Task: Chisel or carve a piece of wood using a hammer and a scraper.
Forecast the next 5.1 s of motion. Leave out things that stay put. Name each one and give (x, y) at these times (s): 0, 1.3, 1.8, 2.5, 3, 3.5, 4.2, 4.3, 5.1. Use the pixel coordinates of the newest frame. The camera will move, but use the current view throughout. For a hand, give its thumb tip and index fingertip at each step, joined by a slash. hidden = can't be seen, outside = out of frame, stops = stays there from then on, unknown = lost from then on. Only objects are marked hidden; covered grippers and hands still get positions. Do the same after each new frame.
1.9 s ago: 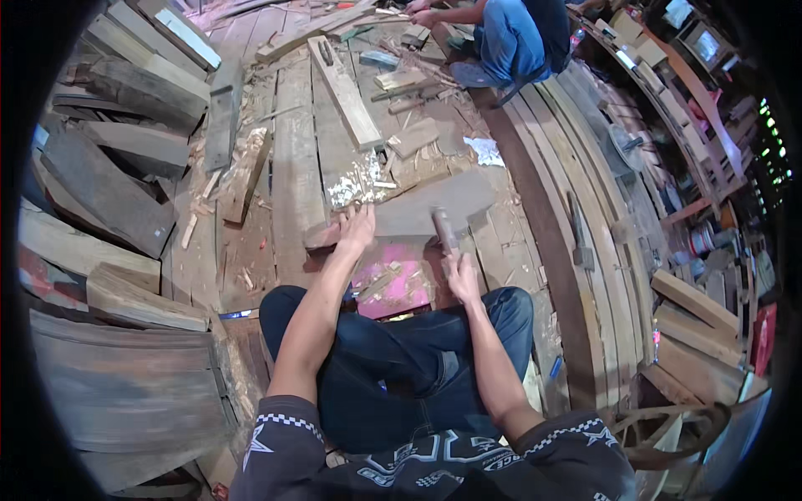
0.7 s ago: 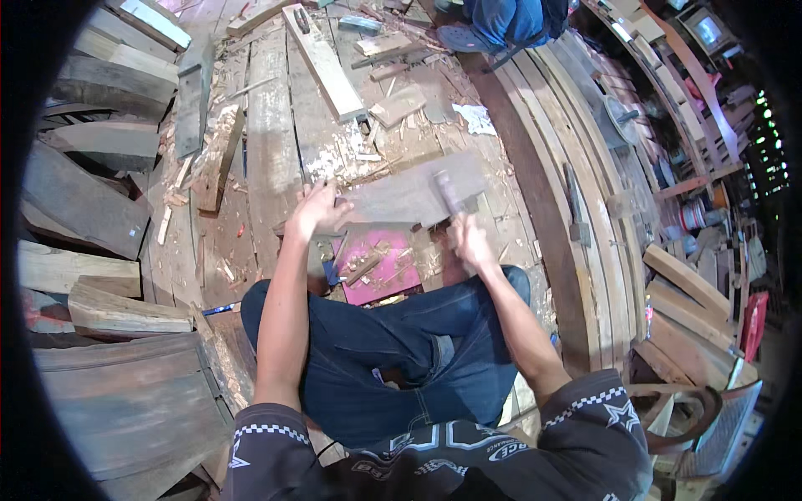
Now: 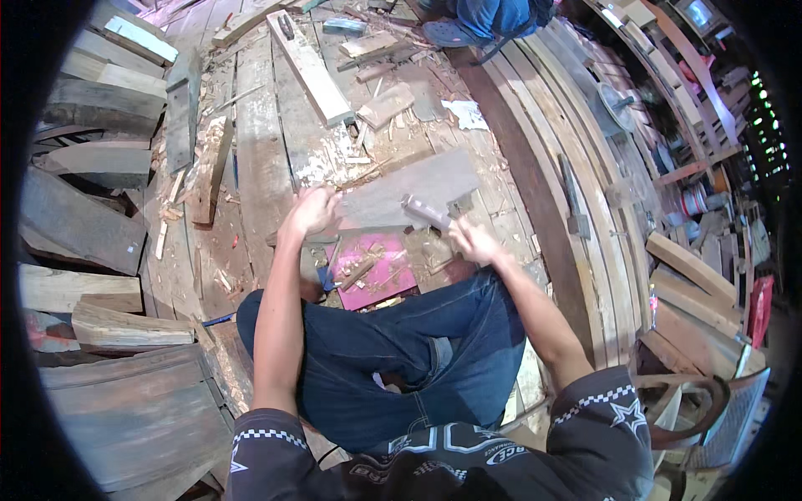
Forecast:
wooden mallet: (430, 214) (475, 185) (477, 179) (446, 189) (468, 189) (471, 184) (433, 201) (453, 184) (440, 198)
chisel: (336, 195) (339, 197) (335, 201) (334, 210) (336, 208) (334, 209) (333, 213) (331, 211) (336, 214)
left hand: (339, 200)/(331, 203) (345, 201)/(342, 200) (344, 205)/(336, 191) (345, 218)/(333, 193) stops
right hand: (453, 233)/(458, 226) (476, 210)/(483, 210) (482, 202)/(488, 208) (459, 212)/(466, 207) (479, 205)/(476, 221) (479, 204)/(473, 213) (454, 227)/(459, 216) (467, 211)/(475, 207) (462, 221)/(467, 215)

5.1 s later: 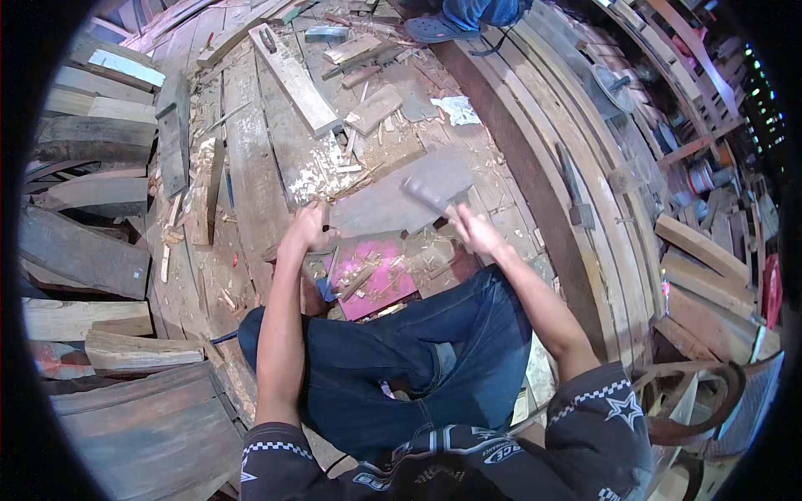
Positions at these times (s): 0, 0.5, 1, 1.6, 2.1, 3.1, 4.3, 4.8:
wooden mallet: (430, 199) (472, 175) (444, 180) (452, 173) (450, 173) (468, 166) (430, 189) (463, 165)
right hand: (454, 221)/(459, 214) (480, 203)/(490, 210) (460, 206)/(469, 208) (459, 202)/(469, 204) (459, 200)/(468, 203) (479, 193)/(488, 197) (452, 214)/(464, 210) (470, 191)/(479, 199)

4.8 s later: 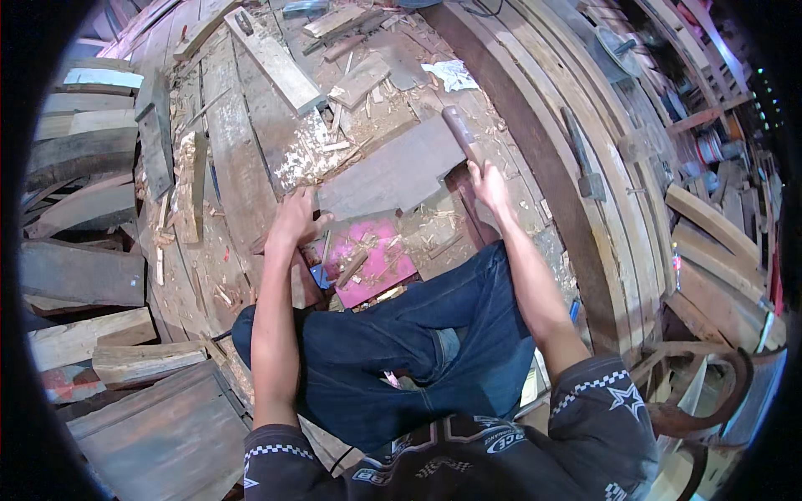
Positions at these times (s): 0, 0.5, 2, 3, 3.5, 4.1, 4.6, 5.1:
wooden mallet: (461, 135) (428, 159) (418, 169) (390, 203) (380, 206) (386, 218) (395, 207) (391, 203)
chisel: (316, 213) (314, 214) (314, 216) (299, 208) (294, 205) (293, 209) (294, 209) (299, 204)
left hand: (328, 216)/(309, 195) (327, 216)/(308, 195) (324, 217)/(305, 198) (310, 217)/(296, 195) (306, 212)/(291, 202) (306, 212)/(290, 198) (306, 213)/(291, 201) (312, 208)/(300, 193)
right hand: (469, 163)/(480, 171) (452, 183)/(464, 182) (442, 195)/(456, 191) (412, 228)/(428, 227) (398, 238)/(414, 234) (408, 252)/(424, 250) (415, 240)/(430, 243) (402, 232)/(414, 236)

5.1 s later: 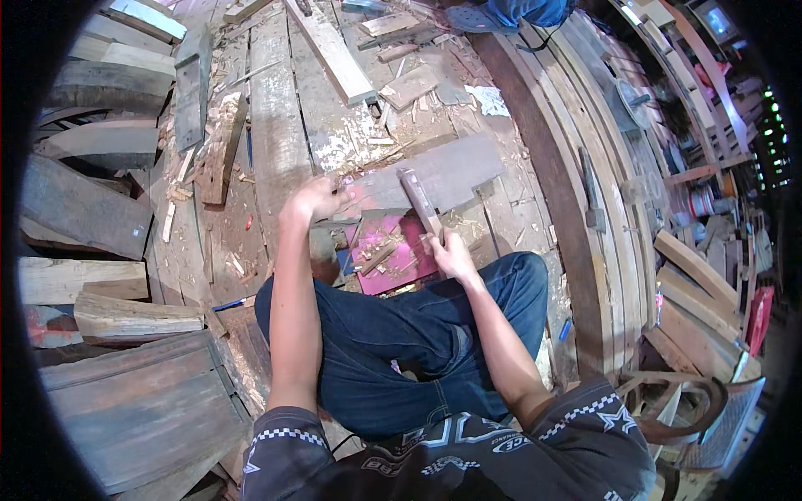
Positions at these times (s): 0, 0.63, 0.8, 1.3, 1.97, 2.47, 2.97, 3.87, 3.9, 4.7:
wooden mallet: (421, 204) (448, 194) (408, 213) (441, 196) (416, 209) (442, 194) (449, 191) (458, 189) (434, 198) (458, 184)
right hand: (428, 232)/(436, 238) (441, 226)/(450, 229) (419, 243)/(431, 242) (446, 228)/(457, 228) (437, 233)/(447, 231) (443, 231)/(452, 230) (449, 223)/(458, 223) (445, 226)/(455, 229) (440, 230)/(451, 230) (456, 214)/(465, 221)

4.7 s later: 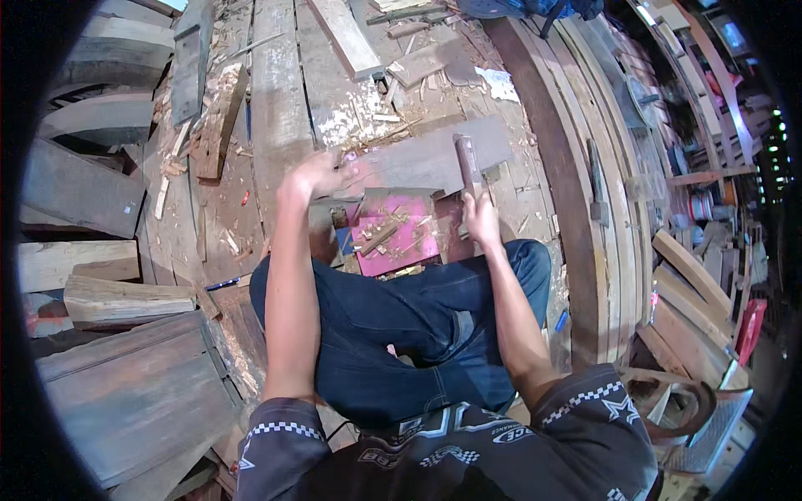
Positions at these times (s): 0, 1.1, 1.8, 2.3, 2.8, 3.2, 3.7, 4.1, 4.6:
wooden mallet: (469, 167) (422, 174) (419, 165) (390, 187) (427, 191) (441, 213) (446, 208) (429, 211) (428, 208)
chisel: (338, 165) (336, 169) (332, 165) (330, 160) (320, 172) (320, 172) (322, 170) (327, 168) (328, 165)
left hand: (354, 171)/(336, 158) (351, 173)/(335, 160) (344, 170)/(327, 158) (342, 163)/(323, 154) (338, 173)/(322, 160) (339, 173)/(323, 163) (339, 170)/(327, 157) stops
right hand: (465, 198)/(473, 206) (421, 201)/(428, 203) (409, 195)/(419, 207) (395, 217)/(406, 219) (426, 227)/(432, 236) (437, 247)/(448, 253) (445, 241)/(456, 246) (434, 246)/(447, 245) (433, 244)/(447, 244)

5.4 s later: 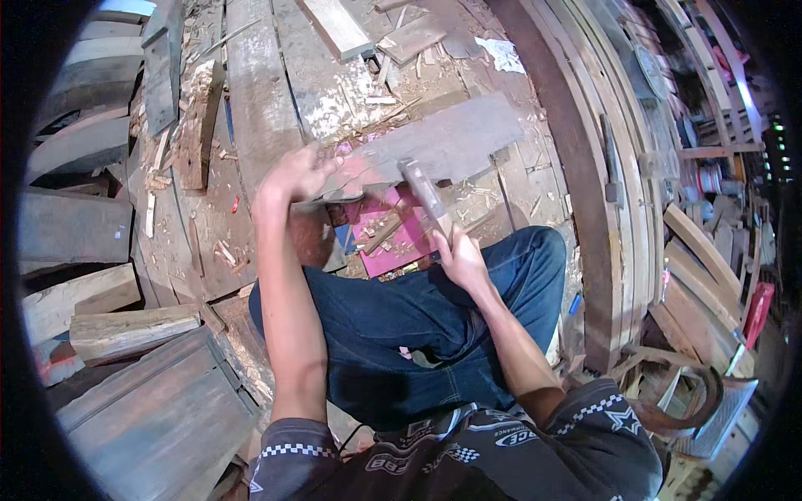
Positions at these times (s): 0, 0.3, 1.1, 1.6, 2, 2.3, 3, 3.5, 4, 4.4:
wooden mallet: (425, 195) (428, 196) (437, 203) (445, 195) (439, 194) (451, 184) (470, 175) (410, 186) (434, 161) (401, 175)
chisel: (321, 158) (319, 158) (320, 159) (322, 160) (319, 160) (323, 157) (319, 157) (317, 158) (307, 153) (299, 154)
left hand: (337, 161)/(316, 148) (336, 161)/(315, 146) (338, 164)/(317, 151) (341, 162)/(317, 145) (338, 162)/(315, 148) (338, 162)/(317, 145) (334, 160)/(313, 143) (333, 160)/(313, 147) (329, 156)/(309, 143) (317, 153)/(296, 141)
right hand: (437, 234)/(451, 235) (443, 232)/(456, 238) (448, 239)/(463, 240) (451, 233)/(465, 237) (452, 229)/(464, 233) (453, 226)/(465, 233) (457, 206)/(455, 223) (420, 222)/(432, 224) (427, 196)/(429, 203) (398, 207)/(408, 211)

